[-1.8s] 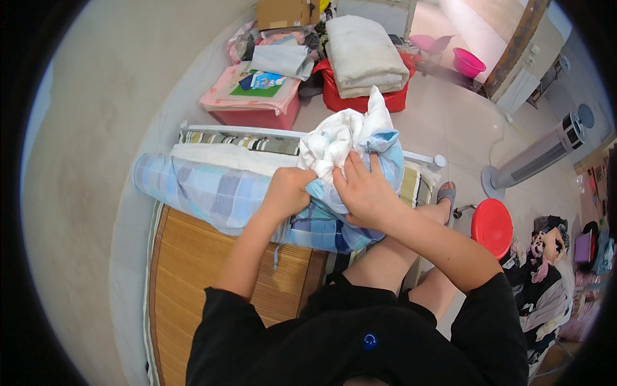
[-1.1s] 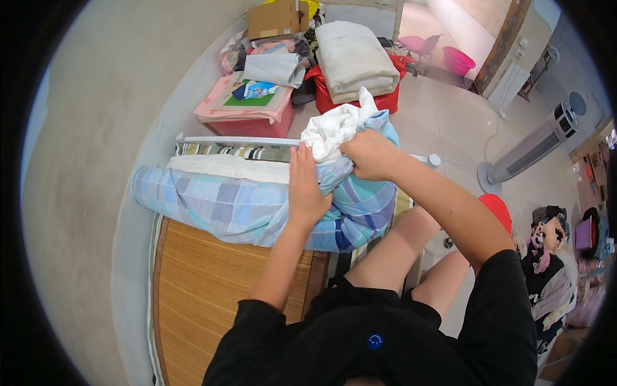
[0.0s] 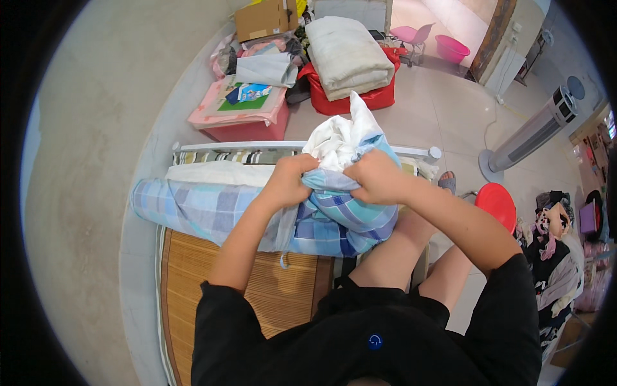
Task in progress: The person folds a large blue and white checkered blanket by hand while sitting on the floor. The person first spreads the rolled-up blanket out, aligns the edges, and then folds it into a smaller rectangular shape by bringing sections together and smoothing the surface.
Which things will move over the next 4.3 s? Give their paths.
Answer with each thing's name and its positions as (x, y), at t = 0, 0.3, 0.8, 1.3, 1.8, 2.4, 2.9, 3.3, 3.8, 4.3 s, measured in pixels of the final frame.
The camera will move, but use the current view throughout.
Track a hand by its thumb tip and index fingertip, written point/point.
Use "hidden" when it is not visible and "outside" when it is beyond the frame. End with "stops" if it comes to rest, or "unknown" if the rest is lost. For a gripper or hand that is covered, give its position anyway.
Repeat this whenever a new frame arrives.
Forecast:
blue checkered blanket with white inner quilt: (289, 212) (290, 206) (299, 204) (297, 200) (301, 208) (288, 229) (296, 236) (319, 221) (313, 215) (307, 216)
left hand: (309, 181)/(322, 165) (301, 181)/(310, 174) (302, 190)/(310, 182) (298, 200)/(308, 188) (296, 197)/(302, 168) (321, 280)/(333, 262) (374, 260)/(384, 244) (327, 252)/(327, 239) (342, 216)/(341, 206) (285, 229)/(269, 225)
right hand: (356, 192)/(357, 182) (379, 195)/(370, 156) (375, 182)/(358, 159) (357, 149)/(342, 122) (355, 162)/(342, 158) (348, 207)/(347, 194) (372, 270)/(368, 250) (436, 223)/(433, 212) (418, 209)/(423, 194) (382, 204)/(379, 186)

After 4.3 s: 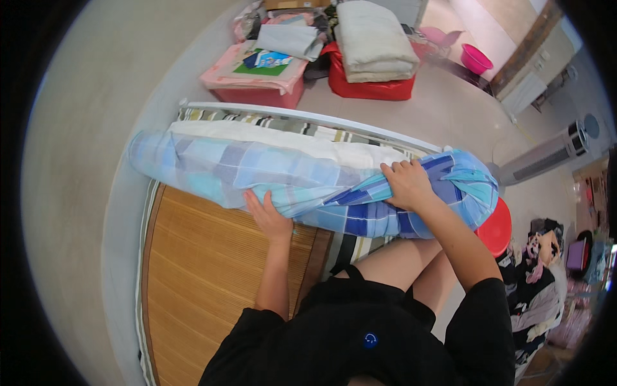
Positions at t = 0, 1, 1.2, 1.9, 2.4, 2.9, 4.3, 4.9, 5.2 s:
blue checkered blanket with white inner quilt: (313, 188) (311, 183) (324, 182) (342, 195) (299, 188) (285, 183) (285, 178) (261, 169) (255, 174)
left hand: (287, 199)/(271, 191) (314, 180)/(296, 167) (330, 177)/(312, 167) (295, 184)/(285, 181) (316, 190)/(306, 177) (324, 184)/(315, 172) (316, 178)/(311, 160) (222, 151)/(214, 148) (225, 161)/(217, 155)
right hand: (391, 190)/(392, 171) (383, 169)/(385, 156) (377, 166)/(381, 159) (365, 186)/(370, 164) (378, 174)/(380, 146) (381, 170)/(384, 143) (339, 192)/(336, 172) (344, 199)/(343, 185) (347, 204)/(349, 194)

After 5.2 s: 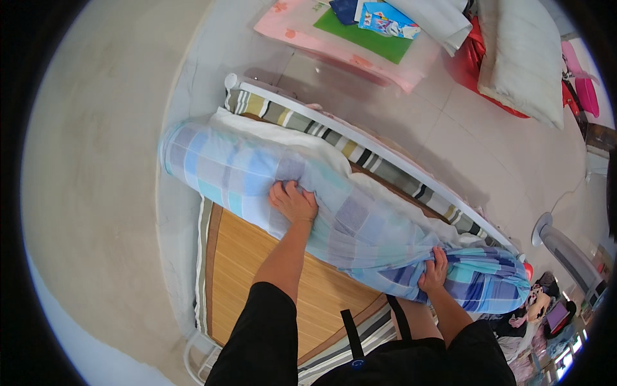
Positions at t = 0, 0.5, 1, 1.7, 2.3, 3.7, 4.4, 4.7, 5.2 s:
blue checkered blanket with white inner quilt: (342, 217) (330, 210) (341, 217) (338, 219) (328, 216) (300, 200) (289, 191) (282, 184) (280, 184)
left hand: (303, 189)/(292, 182) (306, 193)/(296, 186) (302, 196)/(291, 189) (323, 241)/(343, 241) (274, 228)/(293, 221) (262, 220)/(261, 215) (227, 190)/(227, 179) (210, 185)/(208, 175) (175, 134)/(159, 148)
right hand: (422, 271)/(427, 258) (404, 253)/(426, 247) (400, 244)/(409, 245) (404, 243)/(414, 243) (411, 240)/(425, 240) (313, 230)/(308, 211) (288, 205)/(287, 177) (285, 208)/(288, 174) (298, 210)/(295, 177)

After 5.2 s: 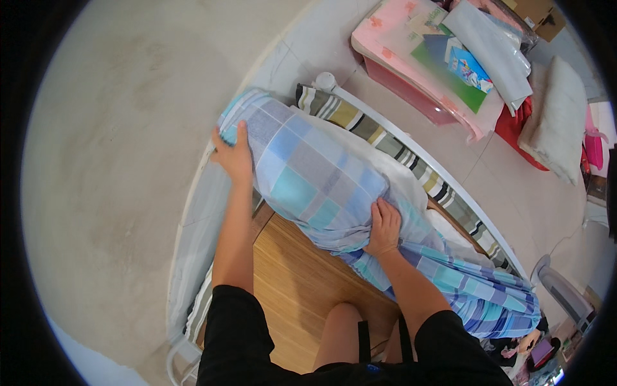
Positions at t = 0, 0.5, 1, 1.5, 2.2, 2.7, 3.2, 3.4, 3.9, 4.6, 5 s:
blue checkered blanket with white inner quilt: (362, 207) (360, 211) (393, 241) (412, 278) (424, 267) (418, 292) (424, 305) (424, 308) (431, 307) (420, 312) (415, 317)
left hand: (239, 122)/(207, 133) (249, 117)/(231, 127) (382, 193)/(369, 170) (440, 302)/(446, 291) (343, 255)/(345, 253) (442, 338)/(440, 336) (368, 251)/(354, 235) (376, 219)/(369, 215) (373, 222)/(351, 196) (354, 344)/(339, 325) (348, 329)/(328, 312)
right hand: (361, 236)/(373, 203) (358, 233)/(371, 203) (354, 237)/(367, 209) (390, 299)/(389, 274) (454, 258)/(461, 230) (439, 277)/(452, 256) (428, 327)/(427, 315) (403, 334)/(403, 326) (384, 339)/(383, 329) (365, 312)/(366, 305) (366, 342)/(360, 324)

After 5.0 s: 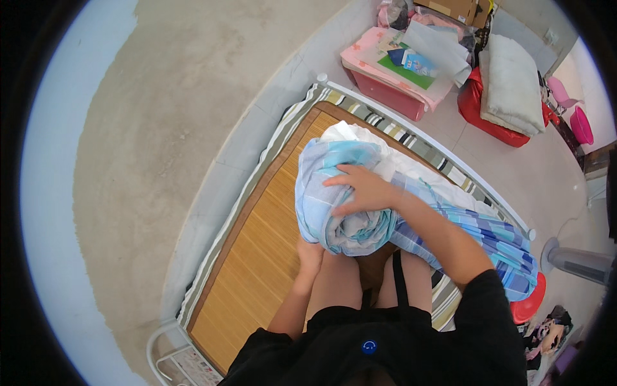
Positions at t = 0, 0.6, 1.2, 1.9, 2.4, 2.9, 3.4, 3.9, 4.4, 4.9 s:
blue checkered blanket with white inner quilt: (390, 207) (381, 208) (372, 223) (363, 212) (344, 215) (346, 213) (351, 201) (352, 200) (360, 216) (364, 224)
left hand: (333, 234)/(317, 219) (317, 246)/(314, 240) (268, 234)/(262, 211) (284, 233)/(272, 222) (264, 242)/(246, 235) (238, 207)/(240, 214) (255, 205)/(229, 202) (256, 183)/(250, 179) (257, 206)/(243, 210) (250, 210)/(246, 211)
right hand: (342, 208)/(335, 182) (327, 233)/(316, 207) (312, 240)/(313, 235) (329, 239)/(327, 233) (318, 191)/(315, 183) (341, 186)/(338, 179) (341, 161)/(339, 160) (341, 174)/(339, 172) (332, 213)/(334, 210) (334, 236)/(333, 233)

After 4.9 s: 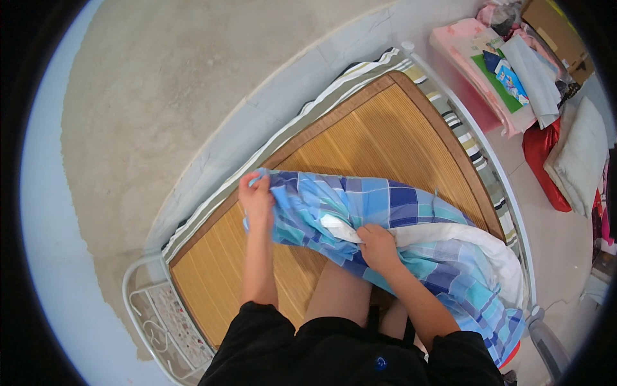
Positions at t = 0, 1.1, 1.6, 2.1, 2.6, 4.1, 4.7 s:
blue checkered blanket with white inner quilt: (400, 241) (376, 225) (380, 223) (372, 210) (342, 186) (351, 197) (360, 204)
left hand: (269, 178)/(264, 177) (271, 216)/(256, 206) (275, 183)/(263, 168) (277, 169)/(270, 160) (264, 199)/(255, 192) (280, 194)/(270, 179) (286, 177)/(276, 162)
right hand: (362, 241)/(362, 237) (347, 195)/(343, 184) (344, 210)/(338, 204) (307, 206)/(317, 168) (317, 200)/(319, 172) (325, 168)/(328, 154) (328, 174)/(332, 167)

